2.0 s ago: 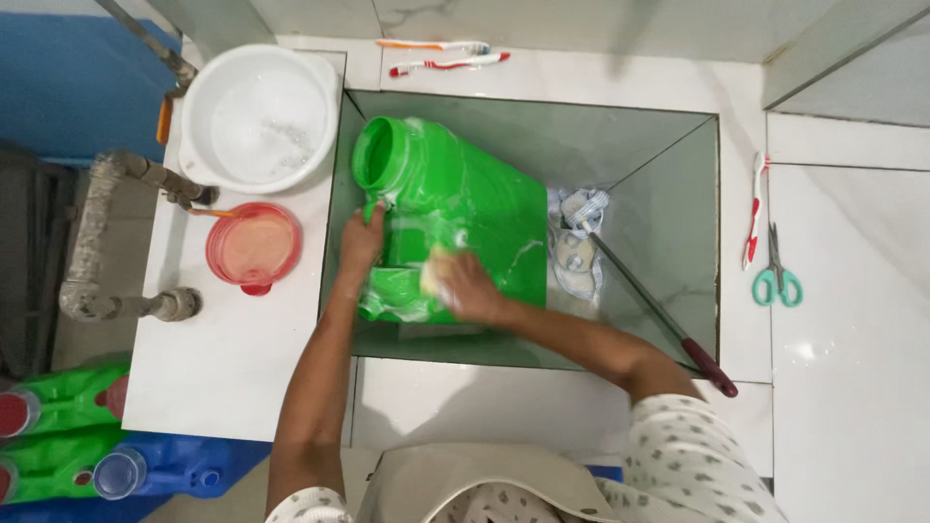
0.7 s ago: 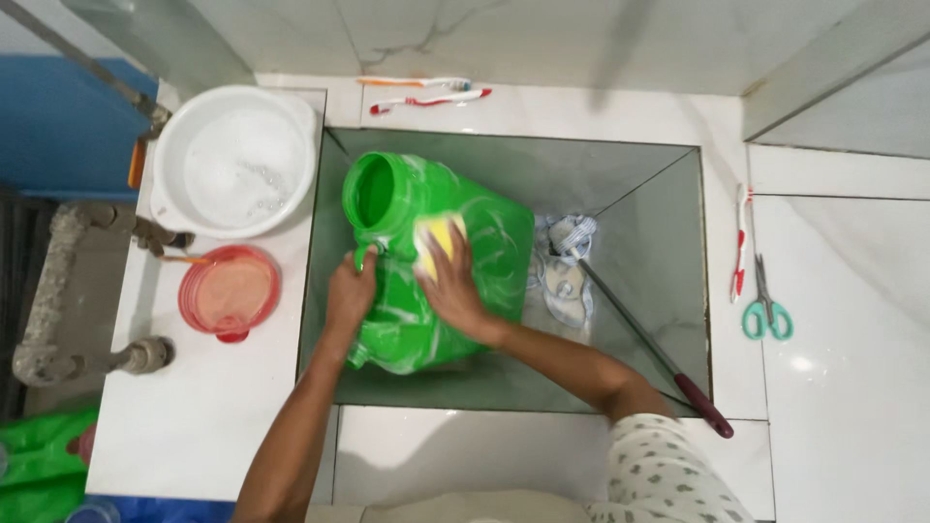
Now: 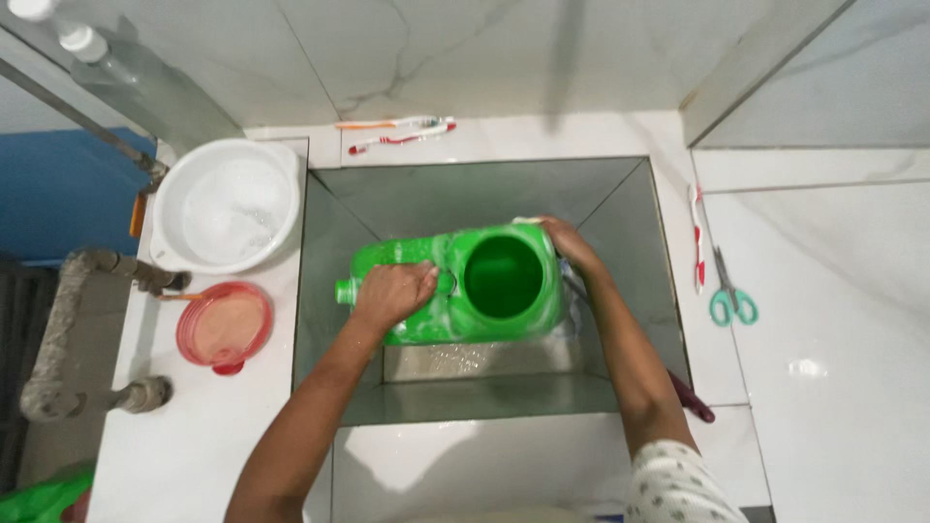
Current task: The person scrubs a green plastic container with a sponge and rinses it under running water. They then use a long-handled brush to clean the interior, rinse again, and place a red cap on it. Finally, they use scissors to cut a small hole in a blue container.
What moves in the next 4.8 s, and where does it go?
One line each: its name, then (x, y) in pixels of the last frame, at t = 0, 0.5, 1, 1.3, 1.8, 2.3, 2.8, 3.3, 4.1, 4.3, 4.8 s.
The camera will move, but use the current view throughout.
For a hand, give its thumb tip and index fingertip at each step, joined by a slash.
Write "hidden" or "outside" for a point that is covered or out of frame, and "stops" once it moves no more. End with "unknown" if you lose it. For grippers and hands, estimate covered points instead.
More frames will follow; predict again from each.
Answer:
green plastic container: (453, 286) (469, 292) (468, 305) (474, 310) (439, 293) (473, 288) (464, 286) (458, 305) (440, 324) stops
yellow sponge: (529, 222) (524, 220) (488, 218) (498, 199) (473, 196) (471, 244) (479, 306) (534, 245) (507, 247) (523, 250) (456, 236)
left hand: (433, 273)/(422, 277) (439, 266)/(422, 239) (443, 279)/(432, 244) (448, 297)/(434, 263) (391, 255)/(383, 235) (464, 245)/(451, 223) (444, 236)/(423, 205) (440, 287)/(404, 285) (373, 365)/(358, 347) (376, 363)/(359, 346) (375, 320)/(365, 318)
right hand: (532, 212)/(520, 211) (520, 233)/(518, 224) (480, 229)/(493, 209) (512, 221)/(505, 218) (471, 217)/(488, 202) (454, 277)/(457, 251) (472, 342)/(486, 293) (530, 255)/(548, 228) (509, 250)/(512, 241) (511, 256)/(510, 258) (456, 265)/(464, 242)

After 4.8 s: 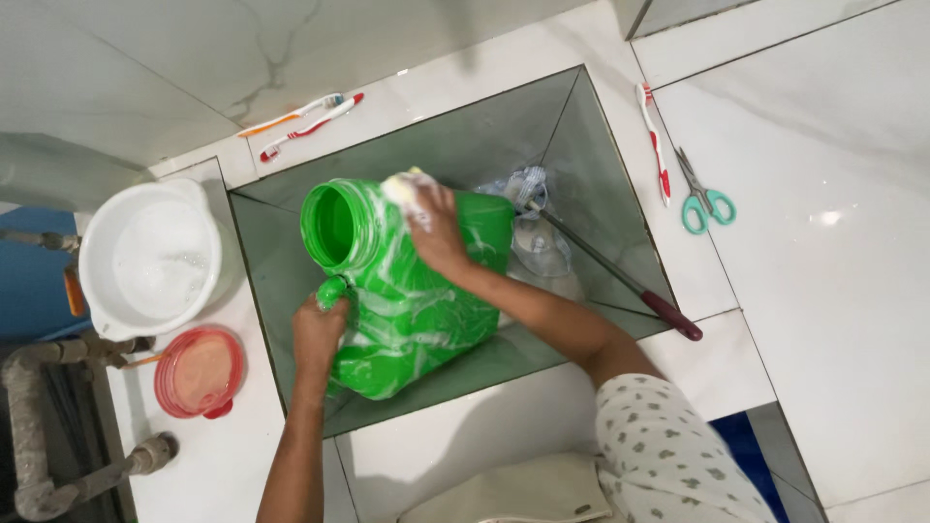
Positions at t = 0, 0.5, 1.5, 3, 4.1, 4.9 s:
green plastic container: (410, 286) (401, 292) (415, 280) (428, 250) (408, 243) (395, 265)
yellow sponge: (405, 190) (390, 209) (426, 135) (534, 154) (188, 222) (359, 112)
orange tap lever: (74, 291) (74, 291) (74, 291) (53, 255) (6, 306) (6, 306)
left hand: (342, 301)/(334, 300) (339, 299)/(342, 304) (392, 286)/(378, 270) (90, 230)/(80, 242) (395, 251)/(375, 231) (368, 251)/(350, 250)
right hand: (415, 221)/(415, 195) (397, 250)/(400, 223) (433, 149)/(423, 145) (518, 179)/(537, 150) (182, 275)/(154, 252) (349, 125)/(337, 124)

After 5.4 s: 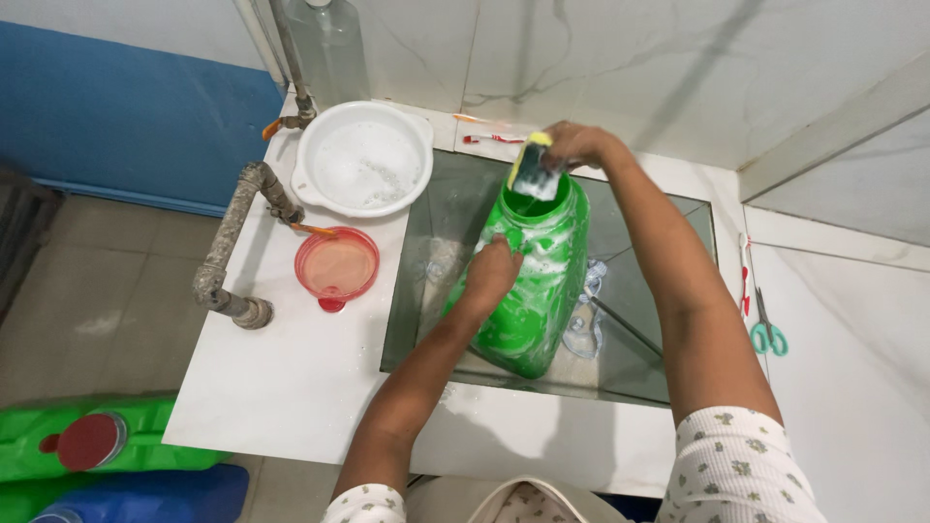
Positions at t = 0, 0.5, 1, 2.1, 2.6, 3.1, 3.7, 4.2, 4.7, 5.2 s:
green plastic container: (526, 276) (529, 277) (529, 277) (528, 278) (523, 281) (517, 266) (547, 257) (537, 266) (538, 294) (513, 285)
yellow sponge: (533, 166) (537, 159) (537, 167) (544, 170) (438, 166) (365, 170) stops
teal-handled scissors: (766, 330) (766, 330) (766, 330) (766, 330) (766, 330) (766, 330) (766, 330) (766, 330) (767, 325) (825, 349)
left hand: (519, 255)/(500, 245) (519, 256)/(500, 245) (519, 257)/(499, 247) (518, 260)/(497, 247) (520, 261)/(505, 253) (495, 251)/(473, 246) (542, 219)/(534, 191) (537, 233)/(524, 221) (503, 267)/(494, 256) (434, 229)/(422, 223)
right hand: (546, 167)/(532, 158) (547, 165)/(529, 146) (550, 160)/(539, 159) (542, 164)/(538, 164) (442, 179)/(442, 166) (553, 157)/(547, 164) (552, 142)/(544, 154) (552, 148)/(548, 157) (736, 334)/(745, 338) (769, 355)/(775, 363)

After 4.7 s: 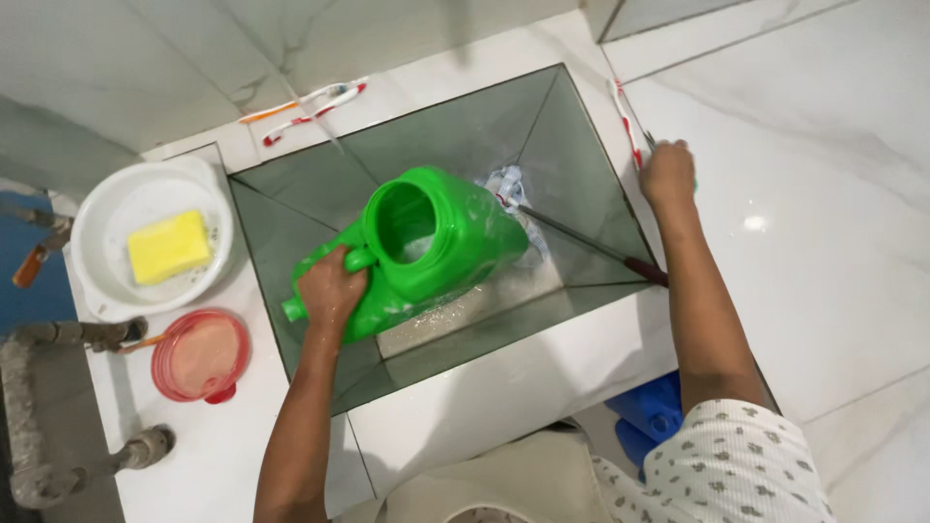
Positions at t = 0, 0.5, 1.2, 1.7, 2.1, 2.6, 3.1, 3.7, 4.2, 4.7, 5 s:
green plastic container: (414, 254) (363, 277) (267, 314) (271, 314) (288, 318) (281, 308) (286, 306) (300, 297) (318, 299) (387, 270) (396, 251)
teal-handled scissors: (652, 147) (697, 150) (592, 236) (576, 238) (551, 261) (569, 267) (536, 271) (484, 204) (458, 164) (563, 154) (641, 115)
left hand: (360, 254)/(347, 247) (215, 299)/(199, 302) (56, 341)/(58, 368) (50, 342)/(53, 370) (49, 346)/(50, 375) (47, 344)/(52, 372) (57, 356)/(61, 383) (95, 349)/(87, 356) (140, 333)/(118, 358) (307, 266)/(292, 269) (349, 246)/(335, 250)
right hand: (646, 159)/(658, 157) (678, 169)/(691, 171) (581, 238)/(560, 206) (570, 219)/(558, 212) (559, 258)/(561, 243) (572, 272)/(579, 245) (544, 273)/(553, 260) (472, 218)/(482, 202) (460, 179)/(458, 178) (563, 156)/(572, 163) (638, 134)/(642, 133)

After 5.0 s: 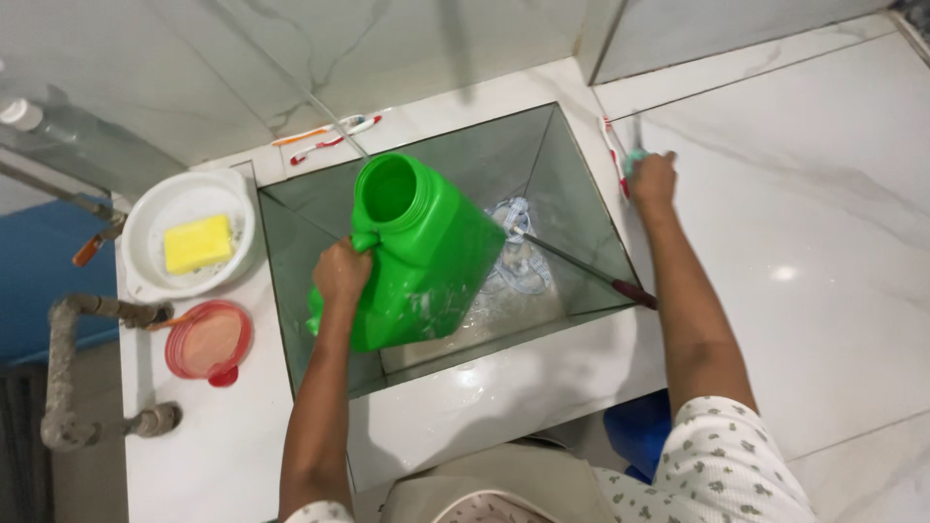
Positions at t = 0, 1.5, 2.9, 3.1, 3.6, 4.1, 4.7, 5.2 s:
green plastic container: (407, 254) (444, 231) (436, 236) (446, 237) (444, 261) (448, 255) (443, 247) (436, 244)
teal-handled scissors: (635, 157) (662, 170) stops
long-handled brush: (578, 264) hidden hidden hidden (515, 269) (519, 296) (510, 262) (484, 265)
left hand: (367, 244)/(355, 248) (425, 205)/(426, 202) (408, 214)/(407, 211) (428, 221)/(427, 215) (429, 260)/(426, 249) (429, 261)/(426, 248) (425, 260)/(420, 246) (417, 256)/(412, 241)

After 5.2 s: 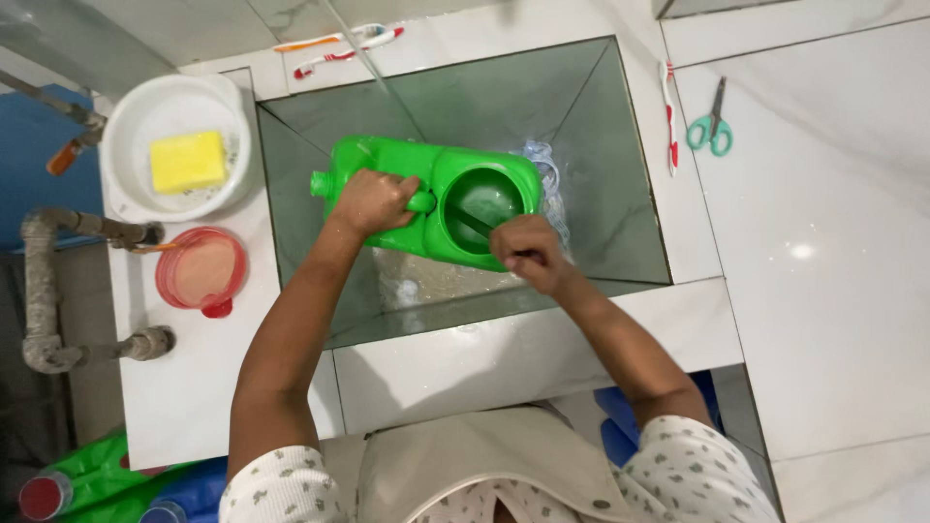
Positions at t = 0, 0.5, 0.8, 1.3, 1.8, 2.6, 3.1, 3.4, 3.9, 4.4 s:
green plastic container: (433, 200) (433, 202) (436, 195) (442, 200) (452, 208) (438, 216) (444, 219) (460, 200) (475, 177) (476, 196)
long-handled brush: (485, 230) (511, 201) (548, 186) (631, 214) (552, 176) (571, 118) (558, 122) (513, 182) (534, 198) (546, 165)
left hand: (410, 213)/(405, 196) (417, 211)/(409, 198) (423, 198)/(414, 187) (430, 181)/(428, 181) (443, 199)/(443, 195) (421, 204)/(423, 195) (432, 201)/(431, 195) (447, 180)/(449, 177) (486, 157)/(489, 158) (481, 186)/(484, 183)
right hand: (509, 266)/(531, 260) (528, 233)/(546, 239) (670, 192)/(661, 199) (874, 310)/(854, 307) (577, 88)/(593, 116) outside outside (517, 63)/(542, 89) (576, 186)/(627, 204) (595, 112)/(600, 133)

